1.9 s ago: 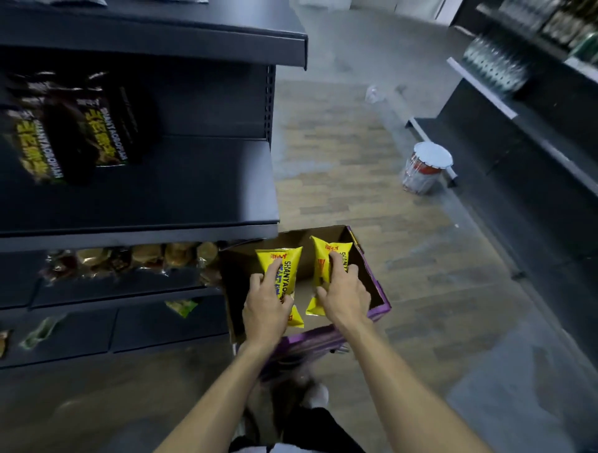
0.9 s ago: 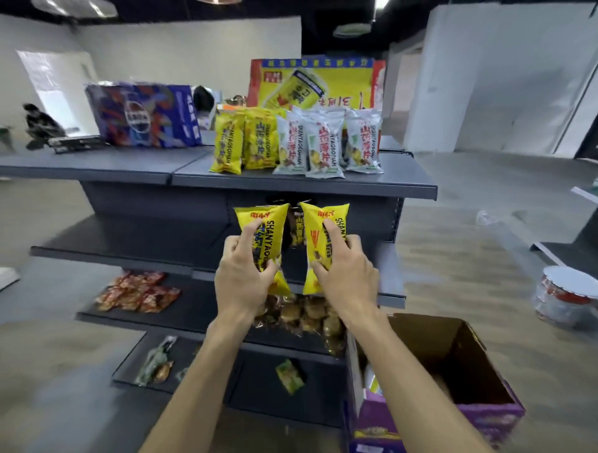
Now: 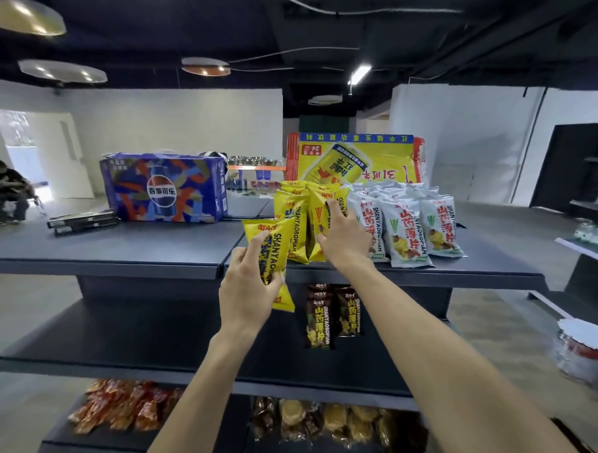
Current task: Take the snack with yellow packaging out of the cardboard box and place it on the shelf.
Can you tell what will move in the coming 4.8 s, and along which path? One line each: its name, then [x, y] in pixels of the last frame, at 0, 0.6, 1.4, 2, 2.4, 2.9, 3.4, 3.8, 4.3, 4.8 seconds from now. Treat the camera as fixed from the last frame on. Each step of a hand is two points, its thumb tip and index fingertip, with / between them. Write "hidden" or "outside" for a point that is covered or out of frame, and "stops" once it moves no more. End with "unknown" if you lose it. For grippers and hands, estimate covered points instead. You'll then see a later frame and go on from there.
yellow snack bag: [269, 262] [276, 249] [284, 227] [289, 230] [288, 231] [288, 231] [288, 231] [288, 231] [288, 231] hidden
left hand: [279, 271]/[266, 233] [288, 254]/[277, 223] [296, 235]/[282, 203] [303, 243]/[286, 209] [300, 247]/[287, 215] [298, 261]/[282, 230] [311, 287]/[304, 272] [348, 306]/[342, 295] outside/[468, 449] outside
right hand: [321, 232]/[331, 201] [310, 246]/[331, 208] [316, 243]/[330, 209] [315, 248]/[330, 210] [316, 249]/[329, 211] [320, 255]/[331, 226] [340, 283]/[352, 257] [380, 295]/[395, 271] [519, 447]/[529, 425] outside

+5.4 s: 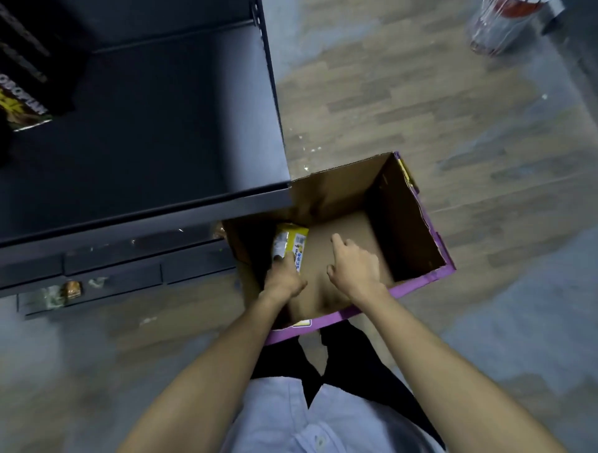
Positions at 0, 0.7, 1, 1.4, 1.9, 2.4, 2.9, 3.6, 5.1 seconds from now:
yellow snack bag: [290, 248] [294, 250] [314, 239] [337, 263] [333, 251] [337, 242] [338, 225] [308, 276] hidden
left hand: [308, 283]/[294, 262] [305, 265]/[285, 255] [312, 266]/[300, 248] [331, 287]/[321, 261] [307, 250]/[310, 232] [324, 248]/[329, 228] [318, 245]/[316, 221] [280, 305]/[279, 255] unknown
right hand: [331, 262]/[336, 239] [352, 259]/[350, 237] [353, 253]/[352, 233] [356, 248]/[344, 234] [337, 263]/[342, 237] [334, 256]/[338, 228] [349, 228]/[344, 204] [307, 288]/[334, 235] unknown

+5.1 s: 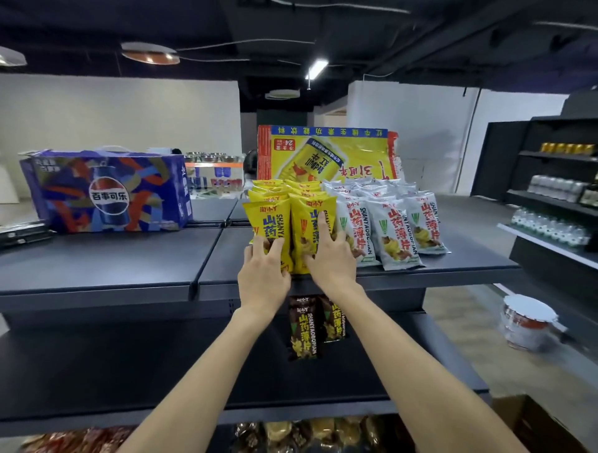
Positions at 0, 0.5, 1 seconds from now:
left hand: [283, 271]/[280, 241] [286, 280]/[284, 252] [300, 296]/[295, 270]
right hand: [306, 252]/[325, 211] [306, 266]/[329, 227] [327, 277]/[341, 247]

